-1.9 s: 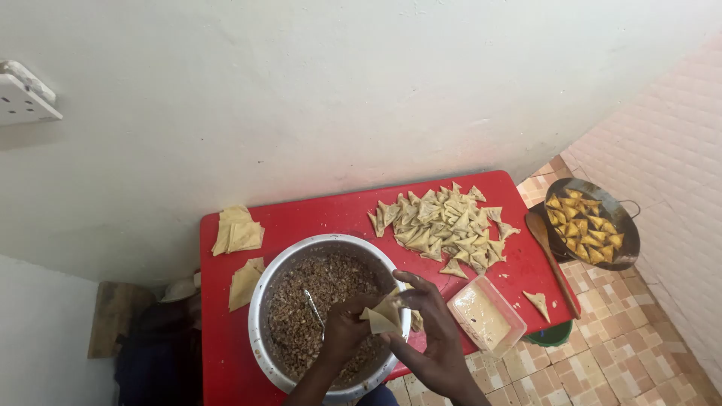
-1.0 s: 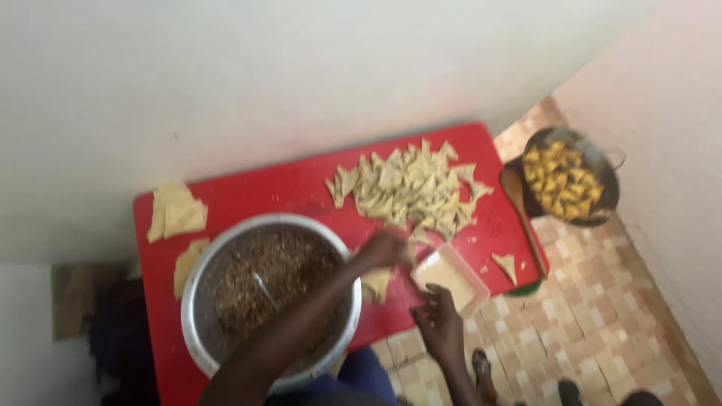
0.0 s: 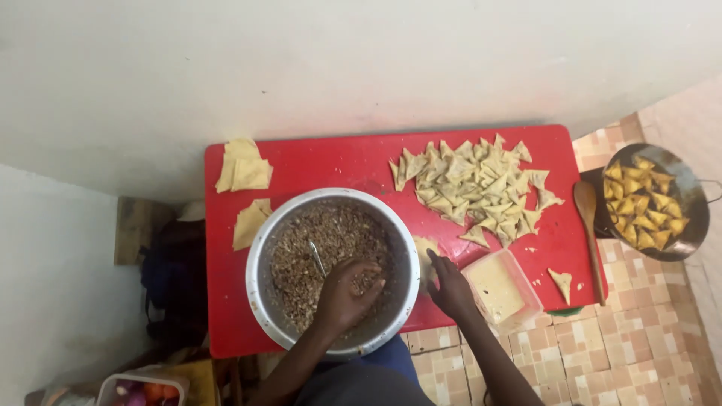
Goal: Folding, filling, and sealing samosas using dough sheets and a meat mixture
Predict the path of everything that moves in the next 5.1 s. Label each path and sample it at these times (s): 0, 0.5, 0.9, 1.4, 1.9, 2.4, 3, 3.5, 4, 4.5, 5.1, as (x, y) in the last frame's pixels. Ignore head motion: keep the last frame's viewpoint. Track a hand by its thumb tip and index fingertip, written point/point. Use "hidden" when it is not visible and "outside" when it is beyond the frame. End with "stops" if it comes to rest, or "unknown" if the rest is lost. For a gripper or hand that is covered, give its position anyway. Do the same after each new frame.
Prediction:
metal spoon: (319, 262) (319, 262) (319, 262) (319, 262) (319, 262) (332, 286) (356, 310) (369, 264) hidden hidden (362, 247)
samosa dough wrapper: hidden (433, 253) (384, 263) (361, 260) (326, 290) (275, 278) (264, 277) (309, 275) (315, 296) (316, 286) (342, 286)
left hand: (381, 285)/(378, 270) (384, 306)/(384, 293) (373, 273)/(385, 243) (351, 268)/(343, 253) (330, 353)/(332, 252) (291, 305)/(279, 255) (284, 299)/(266, 255) (325, 306)/(313, 247) (329, 323)/(324, 275) (340, 314)/(337, 274) (357, 299)/(363, 296)
right hand: (431, 284)/(428, 250) (449, 253)/(452, 236) (420, 260)/(426, 241) (376, 261)/(384, 243) (349, 254)/(350, 237) (320, 272)/(312, 268) (348, 320)/(348, 316) (363, 292)/(370, 301) (337, 305)/(350, 260) (347, 316)/(331, 308) (353, 294)/(362, 262)

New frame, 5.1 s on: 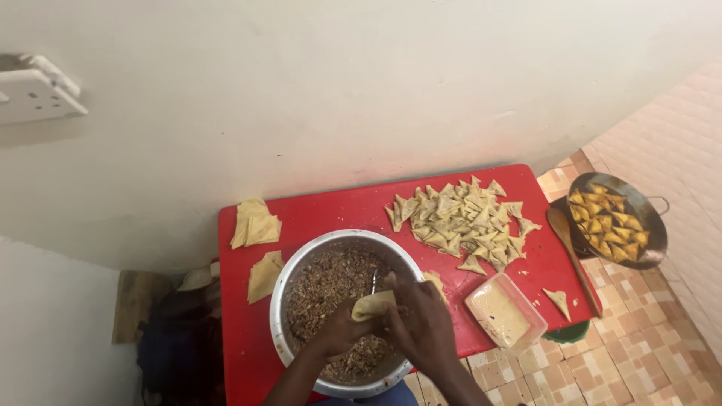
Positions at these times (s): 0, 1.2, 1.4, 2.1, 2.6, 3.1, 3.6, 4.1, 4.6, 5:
samosa dough wrapper: (373, 306) (436, 306) (449, 304) (443, 317) (439, 300) (483, 248) hidden hidden hidden hidden
left hand: (387, 318)/(391, 317) (435, 305)/(433, 292) (454, 312)/(456, 298) (441, 324)/(444, 299) (441, 310)/(440, 284) (492, 255)/(487, 235) (424, 297)/(418, 289) (362, 299)/(361, 293) (389, 295)/(389, 277) (368, 308)/(358, 279)
right hand: (387, 307)/(390, 279) (506, 354)/(510, 337) (505, 345)/(507, 344) (455, 342)/(462, 315) (443, 318)/(458, 302) (537, 339)/(545, 340) (516, 333)/(525, 319) (432, 303)/(427, 289) (417, 281)/(419, 267) (389, 290)/(393, 271)

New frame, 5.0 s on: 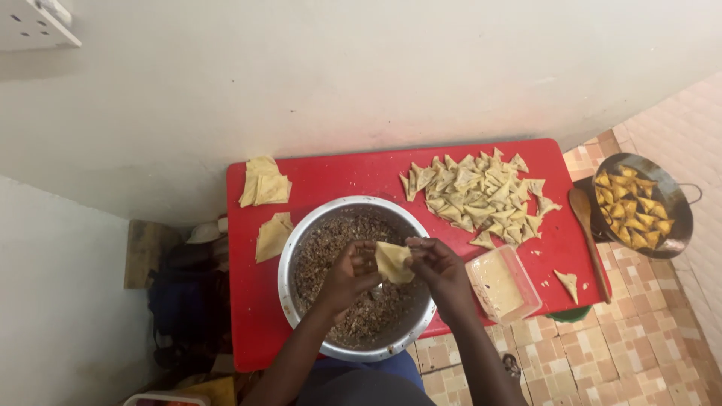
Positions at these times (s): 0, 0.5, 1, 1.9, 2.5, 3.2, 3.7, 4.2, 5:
metal spoon: (378, 285) hidden hidden (377, 319) (383, 252) (388, 302) (384, 267) (376, 273) (364, 280)
samosa dough wrapper: (394, 262) (369, 262) (353, 265) (305, 273) (342, 286) (318, 293) (350, 297) (361, 280) (390, 300)
left hand: (382, 277)/(373, 247) (382, 283)/(374, 233) (368, 286)/(357, 247) (328, 295)/(314, 255) (352, 309)/(347, 267) (331, 309)/(324, 269) (361, 322)/(361, 274) (382, 303)/(376, 273) (406, 320)/(414, 298)
right hand: (405, 261)/(411, 242) (382, 251)/(378, 232) (371, 217)/(375, 211) (381, 312)/(382, 316) (387, 268)/(385, 267) (400, 297)/(391, 296) (385, 281)/(386, 247) (400, 304)/(383, 281) (404, 310)/(395, 292)

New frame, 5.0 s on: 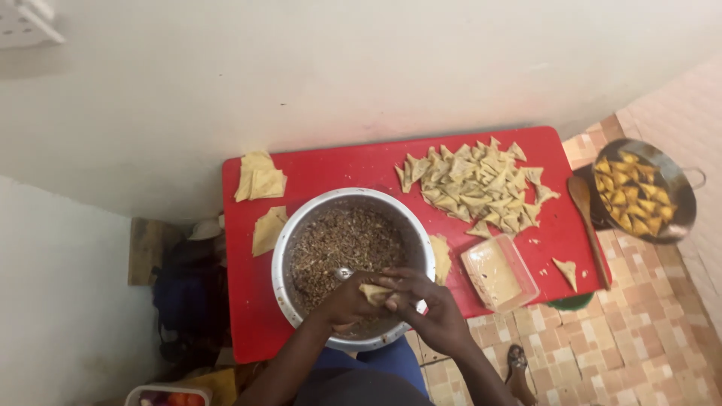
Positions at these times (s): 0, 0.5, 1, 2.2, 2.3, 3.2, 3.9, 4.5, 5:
samosa dough wrapper: (377, 293) (448, 280) (448, 270) (419, 270) (439, 267) hidden hidden hidden hidden
left hand: (394, 313)/(403, 291) (449, 283)/(453, 273) (447, 278)/(443, 260) (425, 267)/(419, 246) (447, 279)/(443, 254) (499, 206)/(520, 189) (390, 265)/(393, 256) (435, 277)/(441, 245) (404, 273)/(398, 256)
right hand: (389, 302)/(381, 285) (467, 289)/(472, 274) (489, 311)/(492, 298) (422, 288)/(444, 264) (442, 280)/(457, 270) (518, 288)/(520, 281) (442, 259)/(434, 255) (455, 255)/(448, 244) (429, 257)/(435, 242)

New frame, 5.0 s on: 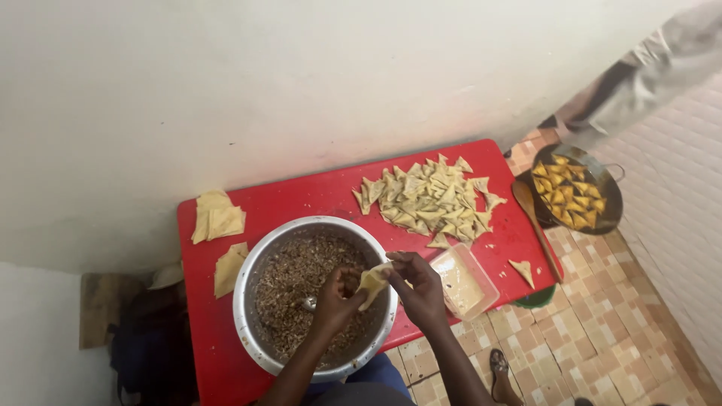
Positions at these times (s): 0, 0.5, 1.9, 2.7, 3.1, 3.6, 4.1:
metal spoon: (311, 303) hidden (344, 265) hidden hidden hidden hidden
samosa dough wrapper: (375, 283) (327, 299) (312, 288) (355, 263) (379, 270) (378, 277) (376, 281)
left hand: (366, 290)/(358, 275) (345, 357)/(329, 272) (331, 303)/(316, 268) (375, 288)/(369, 272) (397, 289)/(398, 283) (394, 279)/(384, 282) (378, 280)/(378, 270)
right hand: (385, 271)/(389, 257) (332, 250)/(330, 244) (357, 280)/(356, 275) (384, 287)/(366, 265) (399, 286)/(385, 269) (393, 288)/(392, 263) (461, 315)/(462, 299)

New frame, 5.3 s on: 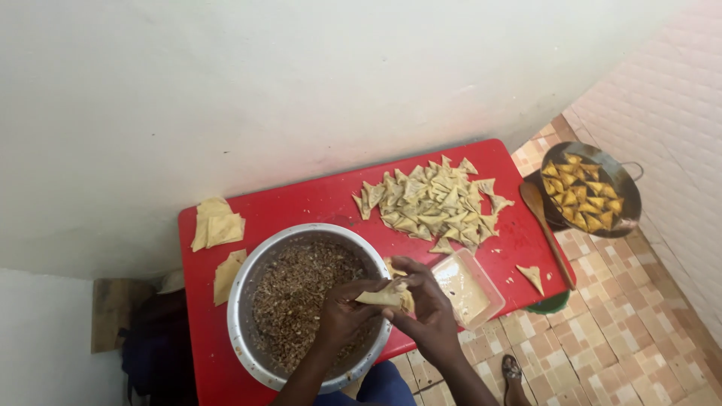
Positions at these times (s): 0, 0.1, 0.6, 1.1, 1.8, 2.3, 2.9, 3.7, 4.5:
large metal bowl of meat filling: (310, 309) (310, 309) (310, 309) (310, 309) (310, 309) (310, 309) (310, 309) (310, 309) (346, 301)
pink plastic tub of flour paste: (468, 289) (468, 289) (468, 289) (468, 289) (468, 289) (465, 287) (513, 278) (525, 268) (525, 268)
stack of dough sheets: (394, 270) (394, 270) (394, 270) (394, 270) (394, 270) (401, 275) (392, 281) (457, 271) (457, 271)
samosa dough wrapper: (386, 297) (373, 294) (367, 295) (416, 279) hidden hidden hidden hidden hidden
left hand: (388, 305)/(385, 284) (385, 305)/(379, 280) (379, 298)/(373, 271) (405, 288)/(387, 250) (394, 280)/(393, 273) (439, 329)/(416, 285) (411, 284)/(370, 265) (459, 296)/(448, 282) (287, 331)/(272, 316)
right hand: (386, 309)/(401, 290) (383, 301)/(394, 281) (363, 314)/(368, 290) (420, 287)/(430, 273) (433, 248)/(425, 265) (490, 310)/(483, 316) (543, 303)/(527, 314) (454, 301)/(444, 295) (418, 292)/(421, 289)

